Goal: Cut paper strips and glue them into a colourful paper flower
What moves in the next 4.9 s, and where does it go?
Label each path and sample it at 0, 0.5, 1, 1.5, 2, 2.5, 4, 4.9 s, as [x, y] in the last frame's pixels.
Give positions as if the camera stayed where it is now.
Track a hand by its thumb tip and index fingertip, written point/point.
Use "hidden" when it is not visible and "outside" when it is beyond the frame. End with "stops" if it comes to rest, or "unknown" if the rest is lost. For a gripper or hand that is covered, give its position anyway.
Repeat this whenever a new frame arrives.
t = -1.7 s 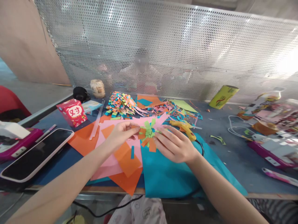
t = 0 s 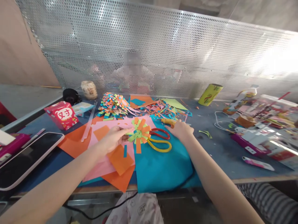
colourful paper flower: [139, 131] [136, 127] [130, 125] [129, 124] [130, 124] [131, 124] [141, 134] [144, 132]
yellow glue gun: [171, 123] [179, 114] [152, 121] [149, 123] [147, 125] [147, 124] [177, 122] [177, 122]
left hand: [135, 129]/[132, 129] [131, 125]/[130, 127] [130, 123]/[128, 126] [129, 123]/[126, 126] [129, 123]/[126, 126] [130, 123]/[127, 127] [135, 124]/[135, 132] [134, 136]/[140, 121]
right hand: [166, 125]/[178, 124] [176, 117]/[184, 115] [156, 126]/[157, 123] [157, 127]/[154, 124] [158, 127]/[153, 126] [157, 127]/[153, 126] [149, 131]/[144, 127] [152, 137]/[151, 136]

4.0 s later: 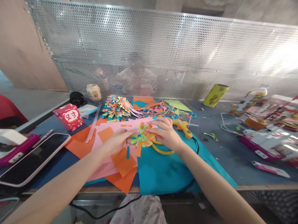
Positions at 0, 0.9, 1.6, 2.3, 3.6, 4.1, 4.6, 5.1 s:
colourful paper flower: [143, 136] [146, 134] [150, 141] [150, 141] [146, 142] stops
left hand: [137, 126]/[137, 134] [136, 138]/[142, 123] [143, 148]/[144, 142] [141, 147]/[144, 142] [138, 134]/[140, 131] [138, 135]/[138, 133] [141, 138]/[143, 130] [135, 129]/[132, 125]
right hand: [152, 133]/[146, 129] [154, 139]/[154, 138] [161, 140]/[157, 139] [162, 140]/[156, 138] [154, 143]/[160, 146] [154, 144]/[163, 147] [152, 145]/[158, 149] [153, 144]/[159, 148]

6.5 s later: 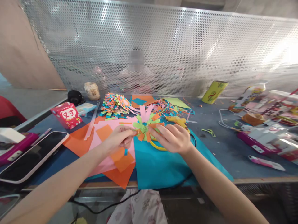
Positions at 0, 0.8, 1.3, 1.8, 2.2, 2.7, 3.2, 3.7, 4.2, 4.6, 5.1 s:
colourful paper flower: [146, 128] [143, 134] [141, 137] [158, 111] [154, 121] [151, 129] stops
yellow glue gun: [179, 121] [179, 121] [179, 121] [179, 121] [179, 121] [179, 121] [177, 121] [178, 121] [180, 115] [160, 113] [151, 119]
small orange paper strip: hidden hidden hidden hidden hidden hidden [122, 130] [122, 127] [115, 122] [121, 120] [124, 122]
left hand: [138, 133]/[127, 140] [132, 120]/[134, 124] [132, 122]/[133, 124] [125, 120]/[124, 114] [130, 131]/[133, 123] [124, 131]/[130, 119] [119, 128]/[124, 118] [120, 128]/[130, 123] [122, 121]/[124, 120] [126, 123]/[125, 122] [128, 124]/[126, 122]
right hand: [156, 131]/[150, 129] [149, 136]/[156, 139] [148, 137]/[155, 140] [164, 118]/[165, 118] [160, 124]/[155, 122] [166, 126]/[157, 121] [176, 123]/[185, 121] [173, 125]/[182, 127] [177, 119]/[185, 120] [162, 121]/[168, 113] [156, 125]/[159, 121]

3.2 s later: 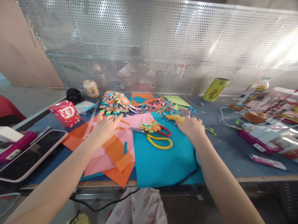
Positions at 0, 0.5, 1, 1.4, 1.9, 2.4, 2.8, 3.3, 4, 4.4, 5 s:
yellow glue gun: [177, 119] [178, 119] [180, 113] [160, 111] [150, 117] [149, 118] [149, 118] [147, 119] [170, 117] [177, 121] [177, 121]
small orange paper strip: [121, 129] [121, 126] [114, 121] [120, 119] [123, 121] [124, 121] [124, 121] [124, 119] [124, 118] [125, 119] [128, 120]
left hand: [118, 127]/[123, 116] [119, 127]/[129, 122] [122, 119]/[123, 119] [125, 121]/[124, 120] [128, 122]/[126, 120] [128, 121]/[125, 120] [127, 122]/[125, 120] [126, 119]/[124, 117] [126, 120]/[124, 117] [127, 120]/[124, 117] [128, 121]/[126, 120]
right hand: [177, 122]/[185, 119] [173, 124]/[182, 125] [177, 118]/[185, 118] [162, 119]/[169, 112] [156, 124]/[159, 120] [157, 124]/[158, 120] [157, 124]/[157, 121] [155, 125]/[156, 122] [166, 120]/[166, 116] [153, 135]/[150, 129] [158, 119]/[158, 121]

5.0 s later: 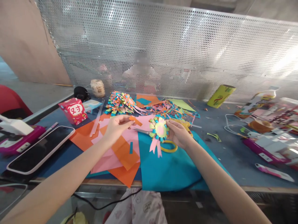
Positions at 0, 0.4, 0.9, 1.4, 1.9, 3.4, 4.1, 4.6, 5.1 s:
colourful paper flower: [159, 129] [156, 133] [156, 132] [156, 133] [156, 133] [151, 138] [150, 134] [151, 133] [153, 133]
small orange paper strip: [135, 121] [139, 124] [141, 127] [141, 129] [142, 130] [139, 128] [138, 127] [138, 125] [140, 124]
left hand: [135, 122]/[133, 120] [141, 124]/[137, 123] [143, 130]/[138, 126] [143, 131]/[139, 127] [143, 132]/[141, 128] [140, 125]/[140, 127] [140, 125]/[143, 124] [141, 127]/[142, 126] [139, 126]/[140, 126]
right hand: [165, 122]/[165, 124] [164, 123]/[163, 124] [165, 123]/[164, 125] [164, 123]/[164, 125] [164, 123]/[163, 125] [164, 145]/[155, 141] [159, 136]/[162, 134] [160, 135]/[162, 134] [162, 134]/[163, 131]

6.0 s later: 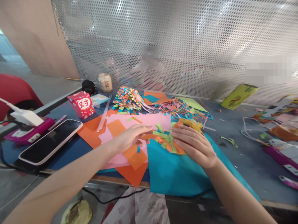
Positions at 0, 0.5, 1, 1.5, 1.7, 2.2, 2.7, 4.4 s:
colourful paper flower: [168, 140] [165, 144] [164, 144] [169, 138] [169, 137] [166, 134] [167, 137] [165, 131]
small orange paper strip: [149, 136] [154, 148] [153, 147] [160, 133] [159, 132] [157, 131] [159, 133] hidden
left hand: [154, 128]/[153, 133] [158, 145]/[154, 138] [157, 145]/[153, 139] [152, 134]/[155, 128] [155, 133]/[155, 131] [155, 130]/[155, 128] [156, 132]/[156, 132] [148, 117]/[154, 116]
right hand: [180, 146]/[171, 145] [175, 156]/[169, 153] [172, 155]/[167, 154] [180, 145]/[173, 140] [176, 141]/[173, 138] [172, 139]/[171, 137] [174, 140]/[170, 138] [172, 131]/[173, 128]

